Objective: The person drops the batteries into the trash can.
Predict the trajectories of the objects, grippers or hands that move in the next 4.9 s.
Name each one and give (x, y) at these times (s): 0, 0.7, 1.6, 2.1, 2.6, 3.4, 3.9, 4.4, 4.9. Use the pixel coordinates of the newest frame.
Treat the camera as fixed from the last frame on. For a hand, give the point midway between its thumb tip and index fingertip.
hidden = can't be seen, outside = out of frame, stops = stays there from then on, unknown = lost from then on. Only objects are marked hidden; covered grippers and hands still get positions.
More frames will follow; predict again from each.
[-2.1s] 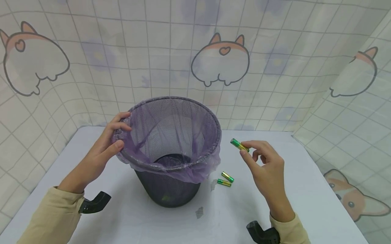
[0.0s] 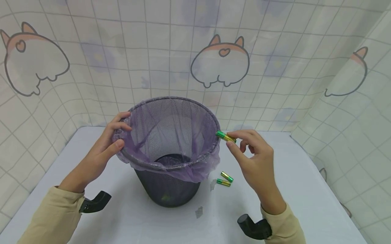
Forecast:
green and gold battery: (226, 137) (221, 136) (216, 135) (205, 144) hidden hidden hidden hidden hidden
right hand: (227, 139) (223, 137) (220, 134) (221, 134) (227, 138) (230, 143) (231, 147) (231, 149) (231, 152)

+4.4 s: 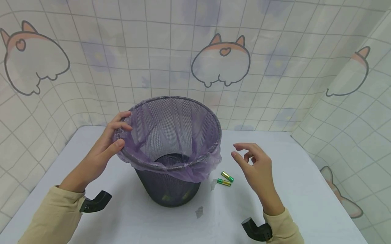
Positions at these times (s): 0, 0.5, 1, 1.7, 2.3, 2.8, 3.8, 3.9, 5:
right hand: (232, 149) (232, 152) (232, 154) (231, 157) (230, 159) (230, 163) (226, 170) (226, 170) (228, 172)

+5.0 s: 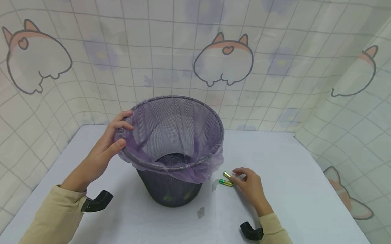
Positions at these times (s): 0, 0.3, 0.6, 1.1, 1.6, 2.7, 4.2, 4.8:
green and gold battery: (229, 177) (229, 177) (230, 178) (230, 177) (230, 176) (236, 163) (240, 152) (241, 148)
right hand: (230, 173) (231, 175) (232, 176) (232, 176) (232, 175) (238, 163) (243, 154) (245, 150)

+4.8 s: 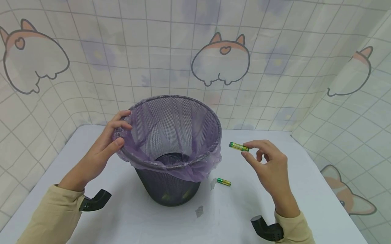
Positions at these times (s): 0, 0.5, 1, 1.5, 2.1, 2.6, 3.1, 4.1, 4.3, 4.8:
green and gold battery: (239, 146) (241, 140) (237, 136) (231, 132) (223, 133) (219, 133) (218, 133) hidden hidden hidden
right hand: (242, 148) (243, 142) (241, 137) (235, 134) (228, 133) (225, 133) (225, 133) (227, 135) (229, 136) (232, 139)

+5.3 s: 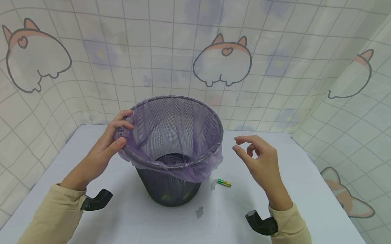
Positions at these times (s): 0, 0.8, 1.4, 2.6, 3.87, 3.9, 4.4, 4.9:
right hand: (233, 143) (232, 148) (232, 151) (230, 157) (228, 161) (228, 161) (228, 165) unknown

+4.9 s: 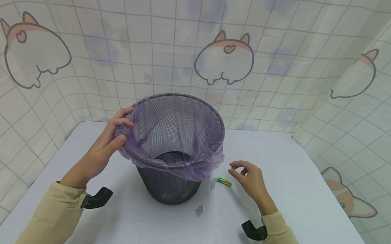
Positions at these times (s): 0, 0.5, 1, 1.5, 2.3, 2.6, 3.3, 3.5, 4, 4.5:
green and gold battery: (224, 182) (224, 182) (224, 182) (224, 182) (225, 183) (225, 182) (226, 181) (227, 179) (228, 177) (229, 174)

